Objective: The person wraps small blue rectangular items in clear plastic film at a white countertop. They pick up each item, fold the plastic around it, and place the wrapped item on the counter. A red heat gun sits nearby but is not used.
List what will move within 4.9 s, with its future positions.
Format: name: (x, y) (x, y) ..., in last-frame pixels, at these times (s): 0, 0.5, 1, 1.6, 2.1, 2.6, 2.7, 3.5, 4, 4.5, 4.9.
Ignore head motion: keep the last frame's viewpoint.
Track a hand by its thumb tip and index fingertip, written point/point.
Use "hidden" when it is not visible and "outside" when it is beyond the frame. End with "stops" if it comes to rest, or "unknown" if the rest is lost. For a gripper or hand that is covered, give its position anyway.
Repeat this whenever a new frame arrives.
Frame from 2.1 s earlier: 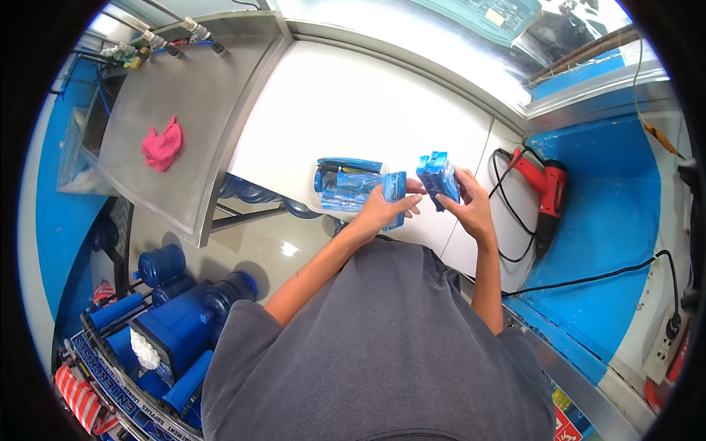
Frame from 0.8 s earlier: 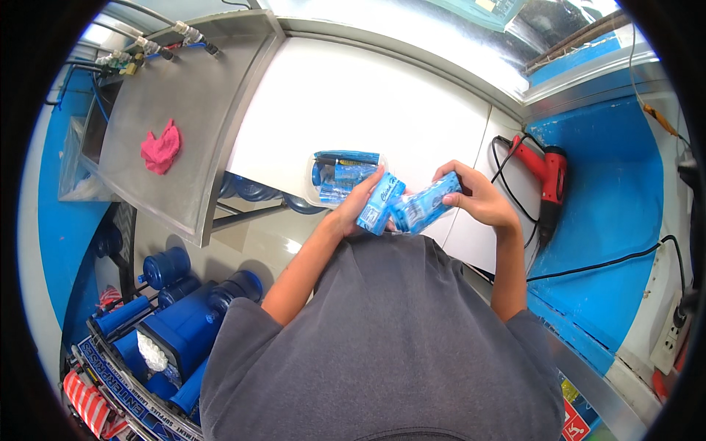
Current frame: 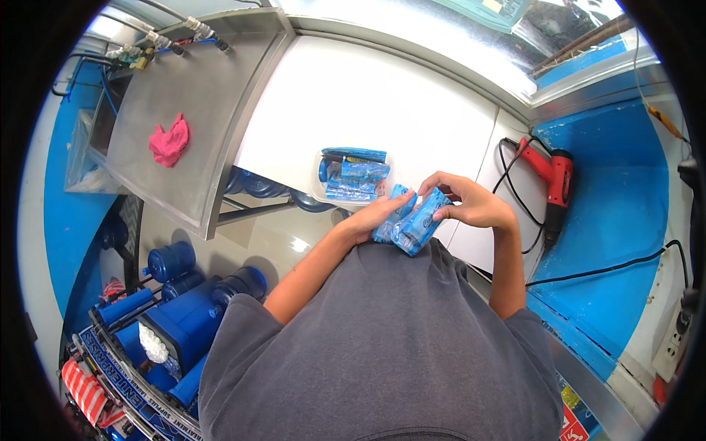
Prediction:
thick stack of blue plastic seals: (421, 222) (408, 217) (353, 180) (353, 195) stops
stack of blue printed plastic seals: (394, 213) (385, 214) (290, 225) (303, 199) (333, 177) (352, 201) (354, 206) (382, 234) (395, 206) (356, 193) (355, 179)
left hand: (410, 187)/(420, 206) (408, 200)/(425, 205) (289, 198)/(297, 214) (321, 188)/(321, 198) (322, 148)/(336, 156) (363, 181)/(375, 178) (369, 189)/(377, 182) (409, 232)/(406, 234) (404, 217)/(411, 219) (363, 215)/(362, 191) (363, 168)/(370, 163)
right hand: (434, 219)/(424, 194) (419, 213)/(406, 191) (372, 193)/(365, 172) (381, 207)/(376, 181) (376, 190)/(377, 179) (364, 228)/(347, 165) (368, 234)/(349, 172) (400, 215)/(389, 208) (408, 196)/(405, 192) (380, 192)/(381, 186) (378, 193)/(378, 180)

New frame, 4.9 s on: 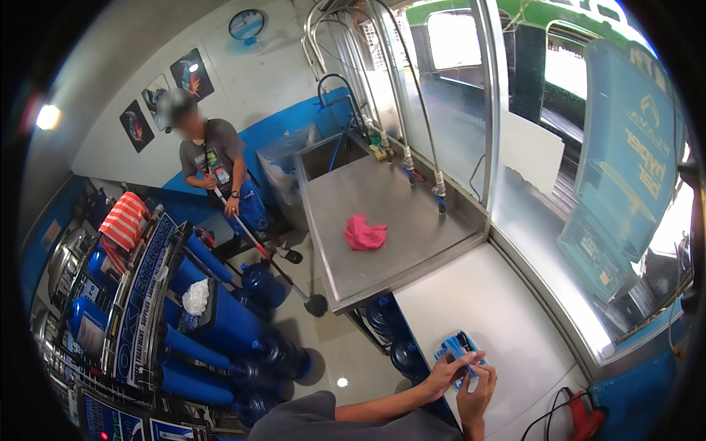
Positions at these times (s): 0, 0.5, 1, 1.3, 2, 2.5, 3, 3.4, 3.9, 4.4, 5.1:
stack of blue printed plastic seals: (460, 358) (465, 343) (470, 360) (456, 362) (461, 367) (461, 370) (457, 368) (450, 374) (453, 377) stops
black marker with yellow label: (468, 343) (468, 343) (468, 343) (468, 343) (468, 343) (468, 343) (468, 343) (468, 343) (460, 350) (481, 348) (466, 360)
left hand: (470, 355)/(475, 355) (475, 352)/(482, 340) (439, 376)/(452, 356) (435, 375)/(447, 357) (460, 363)/(469, 351) (458, 368)/(466, 356) (450, 364)/(468, 353) (433, 374)/(453, 369) (435, 372)/(456, 368) (442, 371)/(457, 367) (440, 372)/(461, 367)
right hand: (465, 376)/(473, 368) (475, 364)/(479, 354) (480, 377)/(483, 372) (464, 377)/(466, 372) (469, 380)/(469, 377) (468, 378)/(470, 375) (466, 381)/(466, 376) (454, 382)/(459, 379) (461, 370)/(468, 365) (475, 360)/(477, 354) (466, 371)/(470, 365)

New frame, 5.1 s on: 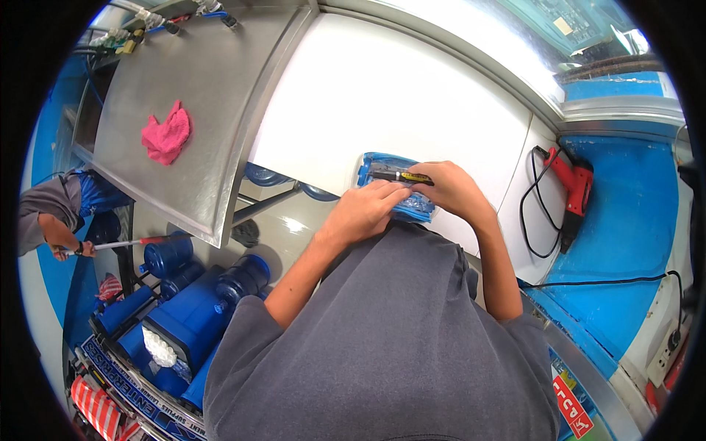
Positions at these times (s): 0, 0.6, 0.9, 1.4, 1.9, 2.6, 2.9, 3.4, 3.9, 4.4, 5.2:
stack of blue printed plastic seals: (414, 202) (415, 202) (418, 198) (417, 197) (410, 196) hidden hidden hidden hidden (402, 193) (405, 197)
left hand: (386, 209)/(408, 190) (390, 209)/(408, 191) (397, 205)/(408, 188) (395, 206)/(407, 184) (384, 212)/(398, 191) (385, 186)/(398, 165) (375, 182)/(386, 164) (383, 171)/(388, 156) (388, 190)/(395, 172) (379, 207)/(389, 186) (379, 211)/(389, 192)
right hand: (415, 186)/(413, 174) (404, 164)/(399, 148) (402, 163)/(397, 149) (408, 160)/(390, 150) (405, 165)/(403, 159) (410, 162)/(397, 157) (408, 160)/(393, 156) (399, 156)/(382, 147) (406, 151)/(372, 147) (420, 164)/(396, 152) (411, 167)/(403, 155)

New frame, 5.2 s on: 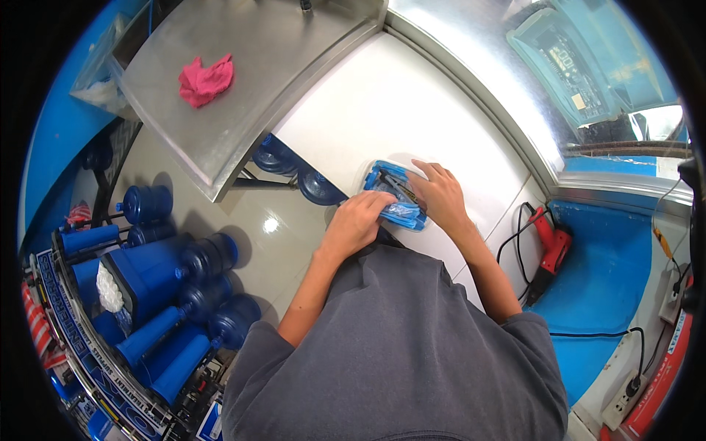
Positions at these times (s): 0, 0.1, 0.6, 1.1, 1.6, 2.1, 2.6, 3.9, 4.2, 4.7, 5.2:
stack of blue printed plastic seals: (403, 208) (403, 207) (404, 209) (409, 183) (422, 178) (433, 187) (438, 189) (425, 123) (423, 122) (429, 127) (429, 127)
thin bunch of small blue seals: hidden hidden hidden (466, 168) (466, 187) (457, 198) (454, 208) (468, 205) (466, 222) (462, 220) (465, 214)
left hand: (375, 215)/(391, 199) (376, 215)/(391, 200) (377, 214)/(392, 199) (397, 194)/(397, 181) (433, 177)/(433, 178) (444, 190)/(441, 180) (451, 202)/(443, 177) (427, 132)/(423, 119) (416, 132)/(419, 112) (388, 181)/(395, 171) (392, 196)/(396, 179)
right hand: (414, 186)/(410, 174) (412, 185)/(410, 174) (411, 183)/(412, 177) (466, 175)/(459, 175) (468, 196)/(463, 190) (458, 206)/(457, 200) (460, 202)/(457, 196) (476, 201)/(473, 199) (474, 217)/(471, 214) (470, 216)/(467, 213) (472, 209)/(470, 205)

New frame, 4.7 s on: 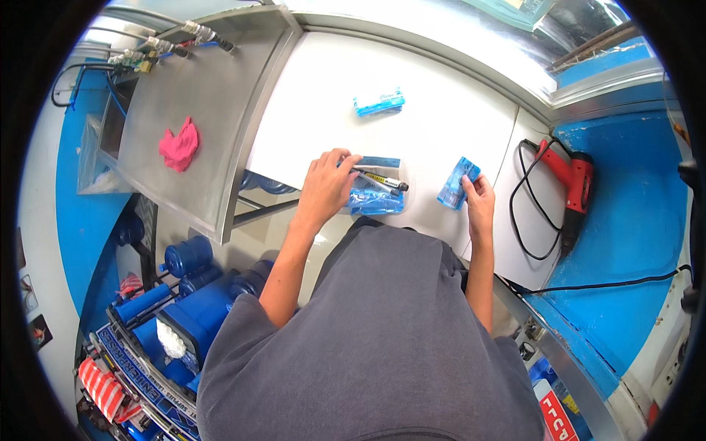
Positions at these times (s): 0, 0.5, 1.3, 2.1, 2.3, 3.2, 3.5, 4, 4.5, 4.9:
thin bunch of small blue seals: (458, 183) (457, 176) (450, 179) (419, 162) (429, 160) (447, 171) stops
large blue plastic label sleeve: (375, 162) (371, 161) (356, 130) (396, 156) (400, 159) (313, 174) (327, 182) (332, 181) (364, 176) (367, 187)
left hand: (357, 174)/(360, 161) (367, 186)/(366, 168) (342, 143)/(338, 137) (402, 154)/(410, 156) (412, 161)/(418, 166) (297, 157)/(326, 153) (317, 166)/(332, 168) (325, 165)/(335, 169) (350, 167)/(362, 172) (356, 185)/(361, 173)
right hand: (464, 176)/(461, 173) (461, 168)/(459, 165) (455, 171)/(453, 166) (420, 154)/(422, 148) (438, 153)/(437, 147) (452, 165)/(463, 150) (374, 212)/(375, 183) (377, 203)/(378, 180) (374, 174)/(379, 175) (379, 181)/(381, 184)

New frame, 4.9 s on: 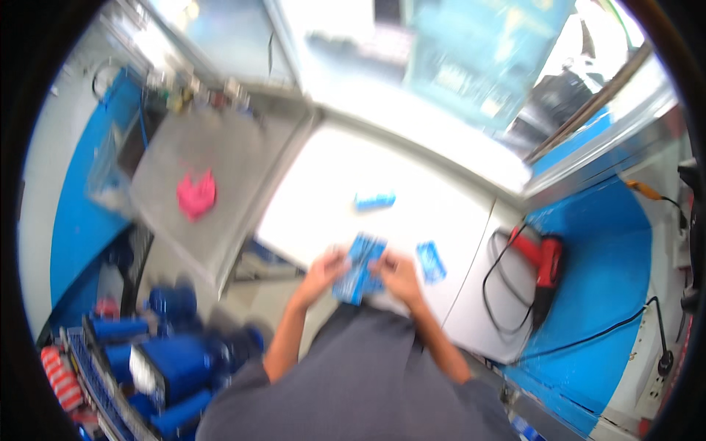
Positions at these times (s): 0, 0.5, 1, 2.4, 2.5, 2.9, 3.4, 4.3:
thick stack of blue plastic seals: (365, 279) (365, 279) (352, 272) (464, 276) stops
large blue plastic label sleeve: (359, 268) (313, 232) (307, 259) (317, 253) (311, 256) (302, 259) (302, 253) hidden
bundle of blue and clear seals: hidden hidden hidden (346, 269) (346, 269) (349, 270) (372, 260) (426, 258)
left hand: (351, 265)/(355, 256) (315, 231)/(313, 226) (307, 256)/(307, 257) (315, 249)/(315, 243) (308, 251)/(308, 246) (301, 255)/(301, 251) (304, 247)/(304, 242) (356, 295)/(357, 288)
right hand: (370, 263)/(371, 266) (354, 287)/(355, 268) (365, 286)/(361, 263) (363, 281)/(366, 264) (357, 283)/(364, 267) (366, 273)/(369, 265) (379, 271)/(383, 254) (441, 255)/(416, 257)

